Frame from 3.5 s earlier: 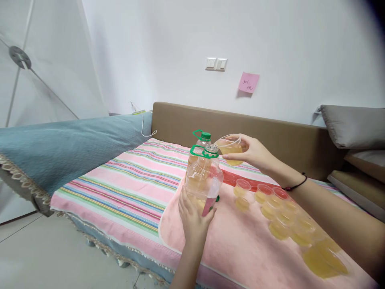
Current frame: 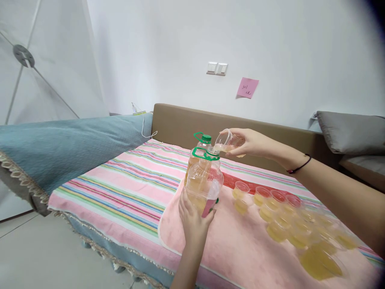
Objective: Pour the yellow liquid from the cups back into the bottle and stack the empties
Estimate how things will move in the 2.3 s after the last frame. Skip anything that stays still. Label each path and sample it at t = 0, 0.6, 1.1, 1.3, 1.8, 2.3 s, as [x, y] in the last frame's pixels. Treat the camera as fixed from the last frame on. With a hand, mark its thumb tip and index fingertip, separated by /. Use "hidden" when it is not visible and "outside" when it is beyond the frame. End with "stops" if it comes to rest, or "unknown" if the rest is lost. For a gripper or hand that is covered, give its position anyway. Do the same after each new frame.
clear plastic cup: [229, 142] [227, 140] [221, 138] [220, 138] [215, 144] [215, 146]
right hand: [227, 154]/[219, 137] [225, 152]/[217, 136] [222, 150]/[213, 139] [220, 149]/[209, 137] [214, 140]/[201, 145] [216, 139]/[205, 149]

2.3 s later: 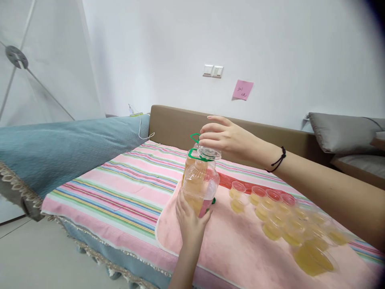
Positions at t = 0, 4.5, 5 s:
clear plastic cup: [210, 148] outside outside
clear plastic cup: [313, 258] [328, 251] [334, 256]
right hand: [211, 141]/[201, 150] [313, 250]/[318, 235] [317, 251]/[322, 238]

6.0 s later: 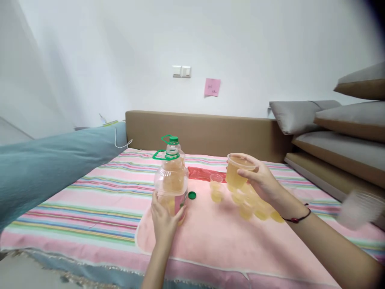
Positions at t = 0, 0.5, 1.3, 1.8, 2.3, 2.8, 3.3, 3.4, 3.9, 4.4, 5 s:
clear plastic cup: [238, 171] [195, 155] [186, 154] [187, 155] [187, 153] [187, 151] [189, 149] [188, 149] [188, 147] [186, 144] [184, 142]
right hand: [234, 170]/[231, 156] [190, 152]/[191, 144] [179, 154]/[181, 147] [179, 155]/[181, 147] [179, 155]/[180, 147] [179, 155]/[178, 148] stops

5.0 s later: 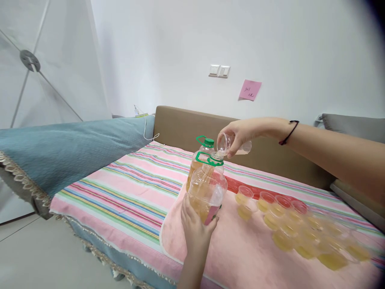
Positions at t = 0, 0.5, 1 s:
clear plastic cup: [233, 144] [219, 146] [220, 150]
right hand: [228, 159]/[219, 149] [223, 153]/[213, 151] [217, 148]/[211, 156]

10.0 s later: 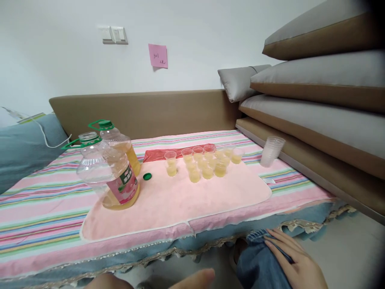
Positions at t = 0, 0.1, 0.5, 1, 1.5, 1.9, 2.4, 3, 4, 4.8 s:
clear plastic cup: [194, 173] [194, 173] [194, 173] [194, 173] [193, 173] [192, 170] [194, 161] [196, 165] [198, 165] [200, 164]
right hand: [269, 246]/[263, 240] [263, 236]/[261, 235] [229, 173]/[231, 168] [216, 170]/[221, 162] [220, 167]/[226, 160] [217, 166]/[223, 158] [217, 165]/[224, 158] [218, 167]/[225, 158] [220, 167]/[224, 156] [221, 167]/[222, 155]

